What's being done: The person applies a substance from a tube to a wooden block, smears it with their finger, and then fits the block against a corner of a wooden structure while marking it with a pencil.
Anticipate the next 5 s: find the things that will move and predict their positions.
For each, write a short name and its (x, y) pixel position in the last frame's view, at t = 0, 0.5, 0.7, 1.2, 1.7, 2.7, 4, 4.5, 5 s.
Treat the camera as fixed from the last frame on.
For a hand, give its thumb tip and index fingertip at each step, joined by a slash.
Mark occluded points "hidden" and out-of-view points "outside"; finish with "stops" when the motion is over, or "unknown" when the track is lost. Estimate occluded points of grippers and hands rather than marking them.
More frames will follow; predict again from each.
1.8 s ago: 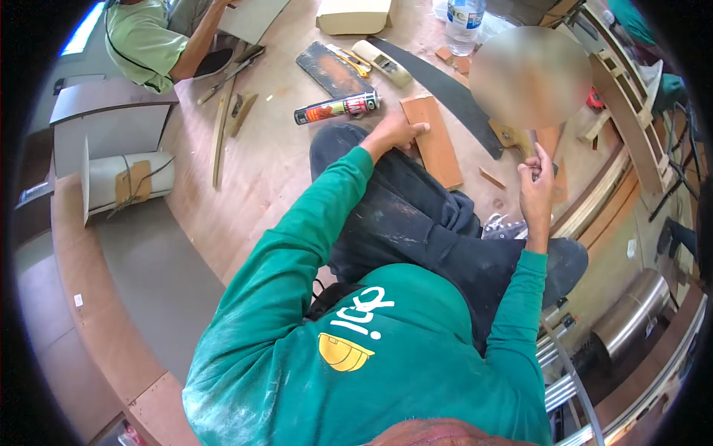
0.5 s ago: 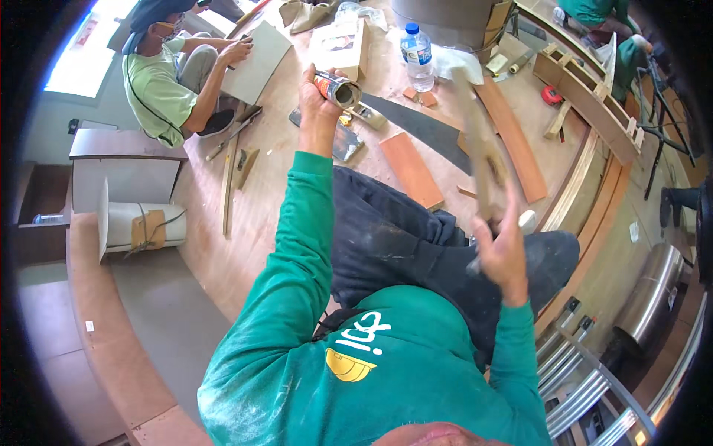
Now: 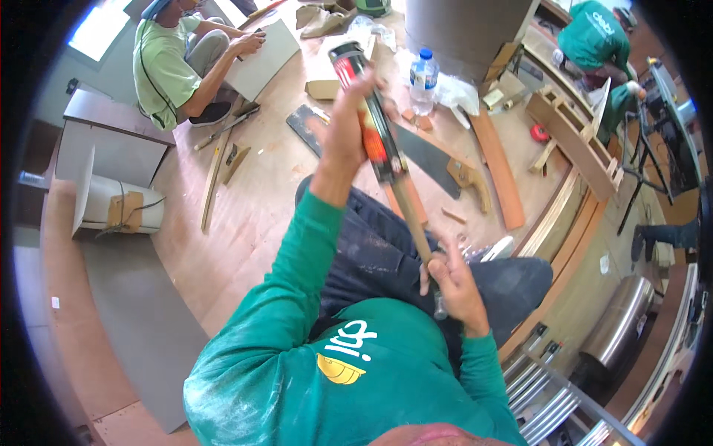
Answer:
black and red adhesive tube: (369, 114) (405, 148) (396, 155) (390, 156) (354, 136) (408, 157) (310, 150) stops
claw hammer with wooden handle: (421, 242) (416, 285) (415, 290) (412, 291) (408, 297) (506, 156) (511, 178) stops
left hand: (374, 82)/(382, 91) (461, 233)/(468, 159) (448, 236)/(464, 155) (442, 217)/(463, 142) (399, 182)/(440, 127) (417, 180)/(417, 144) (322, 158)/(317, 138) (352, 170)/(329, 144) (404, 175)/(384, 164)
right hand: (430, 259)/(428, 236) (425, 272)/(410, 255) (422, 276)/(406, 251) (420, 268)/(393, 257) (425, 272)/(383, 260) (498, 180)/(508, 168) (475, 209)/(460, 188) (479, 210)/(466, 189) (480, 208)/(467, 187)

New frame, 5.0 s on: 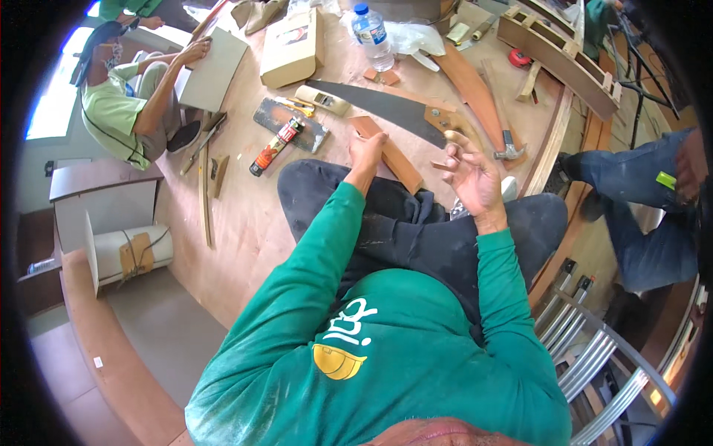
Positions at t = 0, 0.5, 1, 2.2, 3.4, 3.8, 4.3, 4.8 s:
reddish rectangular wooden block: (388, 154) (383, 178) (385, 184) (425, 179) (429, 181) (440, 185) (434, 180) (425, 171)
left hand: (387, 136)/(365, 130) (408, 162)/(394, 119) (411, 168)/(395, 122) (411, 165)/(397, 125) (411, 166)/(405, 139) (415, 167)/(407, 124) (410, 164)/(401, 129) (410, 163)/(402, 130)
right hand: (468, 156)/(450, 135) (424, 163)/(406, 136) (417, 175)/(404, 145) (435, 151)/(417, 135) (427, 167)/(406, 145) (439, 158)/(414, 141) (469, 160)/(442, 151) (430, 158)/(409, 137)

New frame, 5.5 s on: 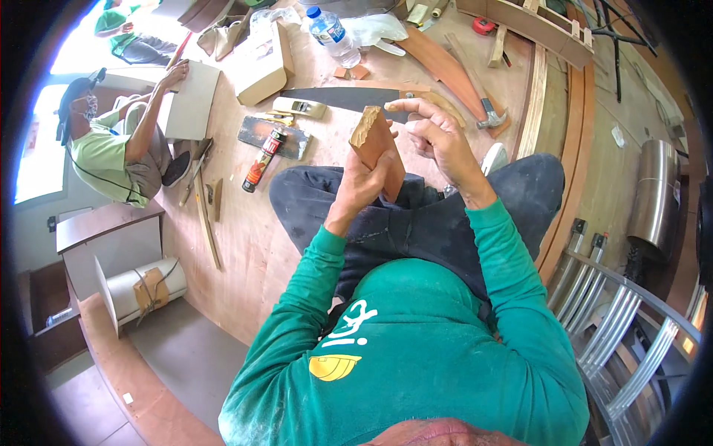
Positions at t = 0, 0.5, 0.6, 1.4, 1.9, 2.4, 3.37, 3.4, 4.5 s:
black and red adhesive tube: (263, 159) (263, 159) (263, 159) (263, 159) (263, 159) (263, 138) (320, 139) (320, 140) (320, 150)
reddish rectangular wooden block: (379, 148) (381, 147) (379, 145) (357, 133) (385, 143) stops
left hand: (390, 154)/(380, 121) (396, 153)/(388, 128) (397, 152)/(387, 125) (340, 118)/(337, 114) (366, 142)/(350, 135) (283, 136)/(265, 121) (360, 141)/(322, 107) (360, 141)/(322, 107) (351, 150)/(344, 116)
right hand: (415, 123)/(391, 110) (412, 112)/(385, 103) (410, 113)/(386, 104) (476, 97)/(454, 71) (445, 112)/(424, 95) (399, 112)/(351, 105) (388, 144)/(348, 102) (387, 146)/(350, 102) (432, 126)/(376, 87)

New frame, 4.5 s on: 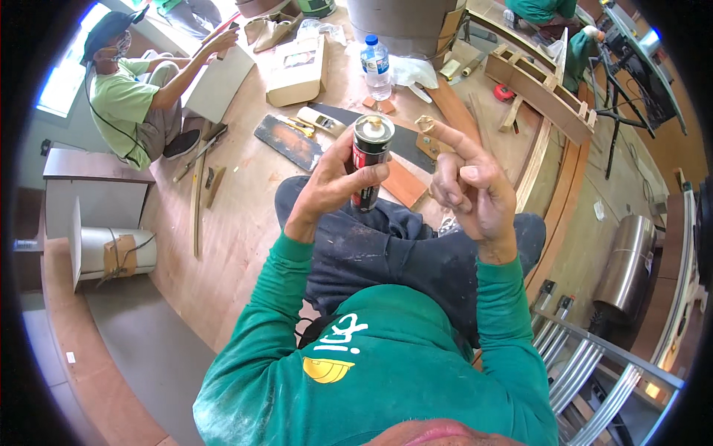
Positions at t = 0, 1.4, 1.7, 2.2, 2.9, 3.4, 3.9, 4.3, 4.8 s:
black and red adhesive tube: (369, 162) (374, 183) (364, 156) (293, 148) (292, 155) stops
reddish rectangular wooden block: (401, 182) (401, 182) (401, 182) (401, 182) (401, 182) (389, 165) (332, 138) (359, 170) (357, 179)
small thin wooden strip: (441, 193) (441, 193) (441, 193) (441, 193) (441, 193) (441, 193) (441, 193) (439, 197) (414, 170)
left hand: (388, 171)/(384, 140) (388, 192)/(402, 159) (381, 165)/(379, 128) (308, 150)/(298, 121) (361, 159)/(339, 135) (367, 165)/(357, 173) (296, 122)/(298, 113) (343, 177)/(328, 176) (361, 190)/(347, 182)
right hand: (469, 167)/(427, 125) (430, 177)/(409, 136) (456, 156)/(454, 109) (477, 183)/(485, 168) (448, 188)/(470, 163) (391, 198)/(411, 155) (443, 195)/(444, 158) (449, 202)/(443, 171) (429, 187)/(440, 141)

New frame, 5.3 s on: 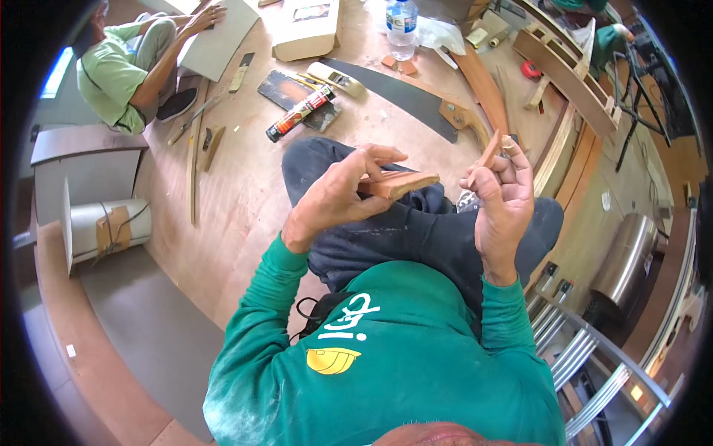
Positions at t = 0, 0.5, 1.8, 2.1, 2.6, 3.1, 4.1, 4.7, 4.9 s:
reddish rectangular wooden block: (398, 185) (428, 151) (330, 186) (331, 182) (331, 175) (332, 174) (369, 165) (356, 156) (360, 147)
small thin wooden strip: (489, 151) (429, 159) (387, 178) (386, 182) (383, 173) (377, 171) (390, 160) (395, 153) (382, 136)
left hand: (389, 195)/(377, 177) (395, 162)/(394, 129) (398, 223)/(364, 167) (416, 218)/(374, 168) (419, 204)/(379, 167) (423, 204)/(392, 150) (393, 177)/(394, 142) (392, 163)/(390, 128) (386, 155)/(381, 121)
right hand: (478, 171)/(501, 140) (442, 153)/(435, 155) (417, 201)/(439, 139) (421, 205)/(441, 142) (421, 200)/(442, 140) (424, 200)/(439, 143) (418, 185)/(445, 124) (399, 156)/(420, 100) (432, 153)/(458, 106)

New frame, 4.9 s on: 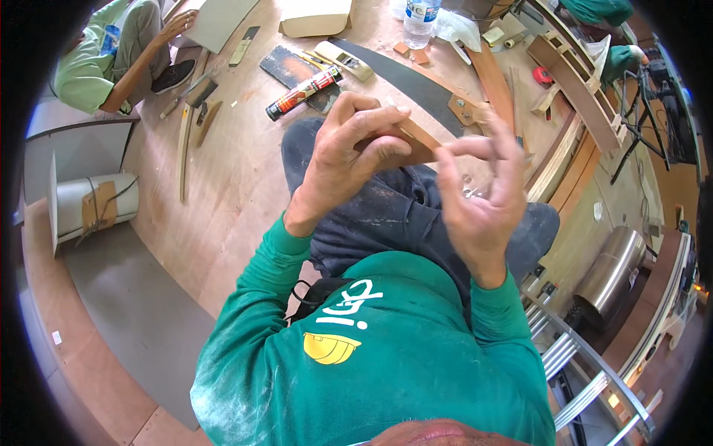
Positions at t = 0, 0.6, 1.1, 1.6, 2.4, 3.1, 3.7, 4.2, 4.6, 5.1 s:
reddish rectangular wooden block: (405, 145) (364, 133) (366, 129) (360, 134) (336, 132) stops
small thin wooden strip: (418, 133) (372, 98) (382, 104) (373, 94) (340, 95) (341, 99) (346, 101) (344, 101) (348, 105) (347, 111)
left hand: (402, 147)/(402, 111) (371, 125)/(351, 71) (374, 130)/(362, 84) (347, 113)/(339, 84) (319, 114)/(310, 95) (348, 124)/(318, 72) (342, 115)/(319, 83) (302, 105)/(298, 83) (308, 113)/(295, 86) (306, 118)/(292, 92)
right hand: (453, 152)/(486, 109) (389, 120)/(416, 66) (410, 117)/(435, 75) (401, 110)/(421, 69) (368, 108)/(384, 69) (380, 111)/(401, 72) (387, 112)/(411, 74) (383, 113)/(407, 72) (385, 119)/(414, 78) (383, 126)/(412, 85)

